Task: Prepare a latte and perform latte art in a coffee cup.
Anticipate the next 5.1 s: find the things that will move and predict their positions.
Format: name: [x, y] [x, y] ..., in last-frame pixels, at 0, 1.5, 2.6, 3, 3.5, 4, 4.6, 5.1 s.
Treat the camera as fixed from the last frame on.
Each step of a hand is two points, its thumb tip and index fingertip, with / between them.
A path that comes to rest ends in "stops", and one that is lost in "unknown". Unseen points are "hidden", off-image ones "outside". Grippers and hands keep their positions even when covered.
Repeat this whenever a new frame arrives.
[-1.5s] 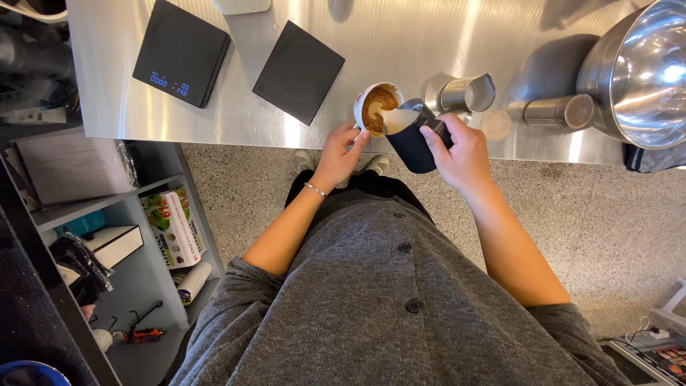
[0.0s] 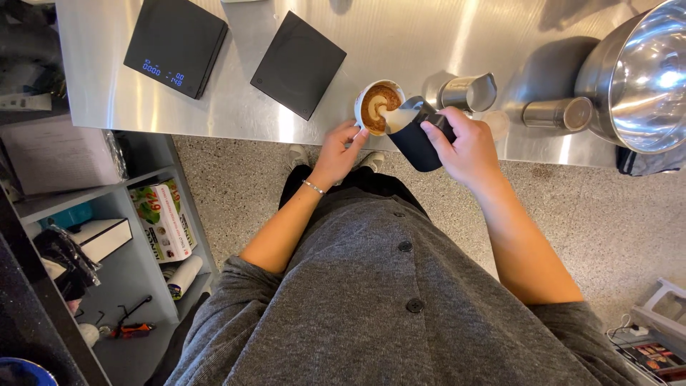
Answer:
white coffee cup: [379, 106] [380, 106] [380, 104] [383, 105] [386, 107] [384, 105] [387, 111] [390, 116]
black milk pitcher: [419, 134] [428, 136] [435, 129] [437, 136] [435, 136] [439, 134] [441, 134] [437, 128]
left hand: [366, 132]/[365, 140] [364, 131]/[367, 136] [364, 130]/[365, 137] [366, 129]/[366, 137] [368, 131]/[371, 137] [367, 130]/[368, 138] [371, 132]/[377, 137] [374, 136]/[380, 141]
right hand: [423, 126]/[436, 124] [434, 130]/[446, 126] [451, 131]/[463, 124] [447, 134]/[460, 128] [439, 130]/[451, 120] [444, 131]/[457, 119] [446, 132]/[460, 122] [441, 125]/[456, 117]

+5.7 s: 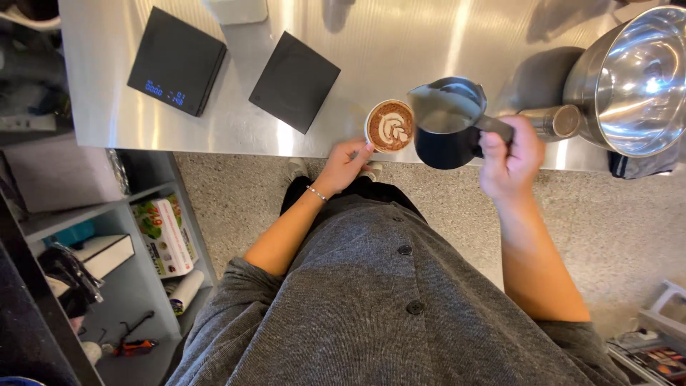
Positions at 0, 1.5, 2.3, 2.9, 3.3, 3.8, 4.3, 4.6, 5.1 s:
white coffee cup: [390, 125] [387, 79] [428, 73] [465, 75] [401, 63] [393, 63] [405, 73] stops
black milk pitcher: [447, 123] [426, 93] [427, 96] [427, 96] [420, 112] [463, 175] [517, 193] [592, 207] outside
left hand: [372, 146]/[379, 151] [353, 110]/[369, 118] [389, 95]/[380, 98] [418, 112]/[406, 107] [364, 90]/[371, 107] [366, 83]/[370, 95] [368, 89]/[358, 86] [508, 158]/[505, 154] [654, 181]/[651, 176]
right hand: [477, 132]/[486, 132] [425, 135]/[415, 131] [418, 131]/[409, 131] [424, 128]/[406, 125] [427, 152]/[410, 150] [463, 218]/[451, 223] [517, 232]/[502, 223] [592, 245]/[576, 244] outside

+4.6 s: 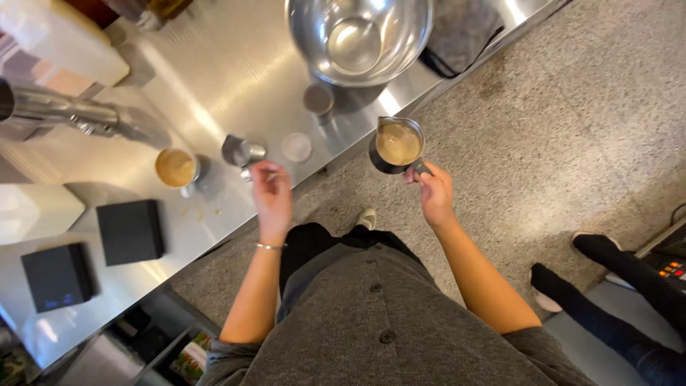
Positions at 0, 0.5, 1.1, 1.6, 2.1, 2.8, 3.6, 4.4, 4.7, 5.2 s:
black milk pitcher: [397, 145] [496, 45] [522, 2] outside outside [519, 14] [440, 67] outside outside outside
left hand: [282, 171]/[277, 170] [414, 89]/[410, 86] [512, 20]/outside [575, 2]/outside [491, 52]/[468, 16] [501, 54]/[474, 36] [434, 133]/[418, 127] outside unknown
right hand: [424, 176]/[418, 183] [520, 80]/[506, 86] [564, 17]/[542, 24] outside/[571, 9] outside/[574, 6] [563, 19]/[544, 12] [483, 48]/[493, 73] outside outside outside

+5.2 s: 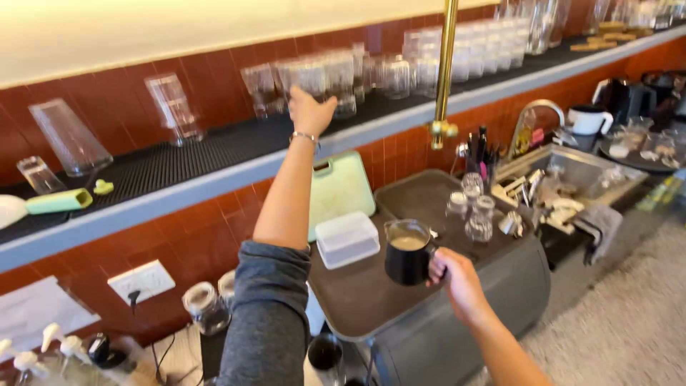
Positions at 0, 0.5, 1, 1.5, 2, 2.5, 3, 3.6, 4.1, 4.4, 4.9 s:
black milk pitcher: [408, 252] [396, 230] [428, 246] [448, 257] [451, 258] [454, 259] [454, 261] [496, 278] [615, 318] outside [656, 272]
textured drinking glass with brown band: [311, 84] [300, 89] [332, 193] [407, 293] [414, 298] [421, 304] [427, 309] [460, 322] [556, 343] [595, 326] [579, 274]
left hand: [335, 98]/[292, 82] [316, 95]/[283, 85] [320, 204]/[324, 189] [389, 305]/[401, 295] [393, 310]/[408, 301] [399, 314]/[414, 308] [404, 313]/[421, 310] [434, 320]/[467, 324] [529, 335]/[555, 347] [567, 323]/[621, 338] [564, 271]/[594, 274]
right hand: [439, 253]/[444, 269] [422, 223]/[429, 236] [455, 249]/[462, 263] [473, 281]/[475, 292] [465, 291]/[471, 295] [459, 301]/[467, 300] [462, 307]/[467, 302] [495, 325]/[499, 317] [659, 354]/[642, 359] outside outside

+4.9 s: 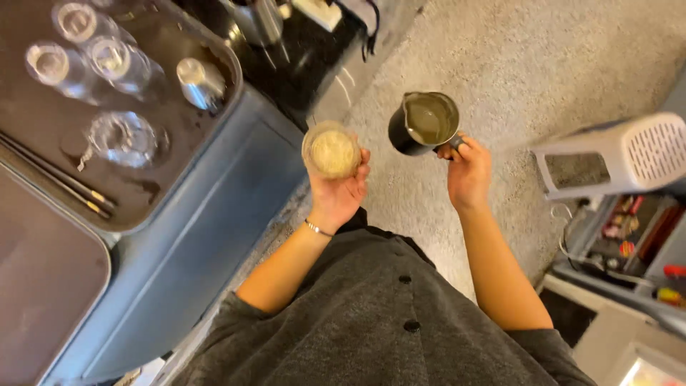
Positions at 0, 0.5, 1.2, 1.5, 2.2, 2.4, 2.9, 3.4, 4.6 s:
black milk pitcher: [424, 123] [307, 74] hidden hidden hidden hidden hidden hidden hidden
textured drinking glass with brown band: [331, 152] [306, 166] [294, 263] [247, 378] outside outside outside outside outside
left hand: [314, 149]/[354, 138] [278, 165]/[310, 137] [276, 289]/[278, 248] outside/[245, 367] outside outside outside outside outside
right hand: [465, 148]/[461, 162] [342, 78]/[343, 89] [310, 287]/[255, 269] outside outside outside outside outside outside

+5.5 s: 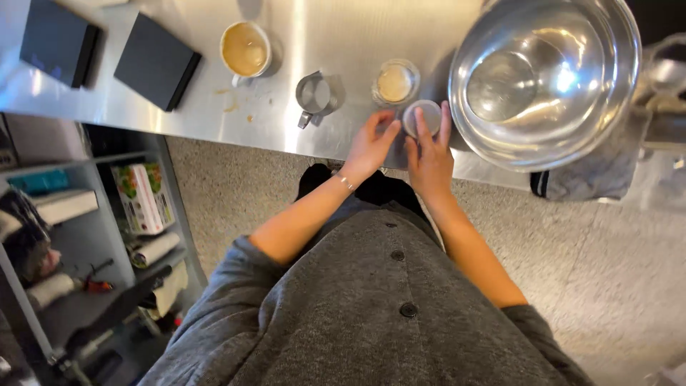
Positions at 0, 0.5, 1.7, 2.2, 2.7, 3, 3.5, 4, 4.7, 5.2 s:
white plastic milk jug: outside outside outside outside outside [90, 211] [173, 206] [220, 190] [313, 137] hidden
left hand: [397, 123]/[393, 114] [240, 86]/[233, 81] [160, 38]/[163, 42] outside outside [64, 240]/[77, 235] [159, 224]/[161, 218] [208, 196]/[214, 187] [239, 135]/[198, 125] [236, 117]/[205, 124]
right hand: [409, 139]/[418, 109] [385, 160]/[389, 148] [266, 159]/[271, 166] [222, 164]/[224, 171] [226, 172]/[223, 151] [248, 150]/[243, 135] [239, 210]/[247, 206] [216, 211]/[232, 180] [297, 137]/[325, 133] [313, 106]/[326, 95]

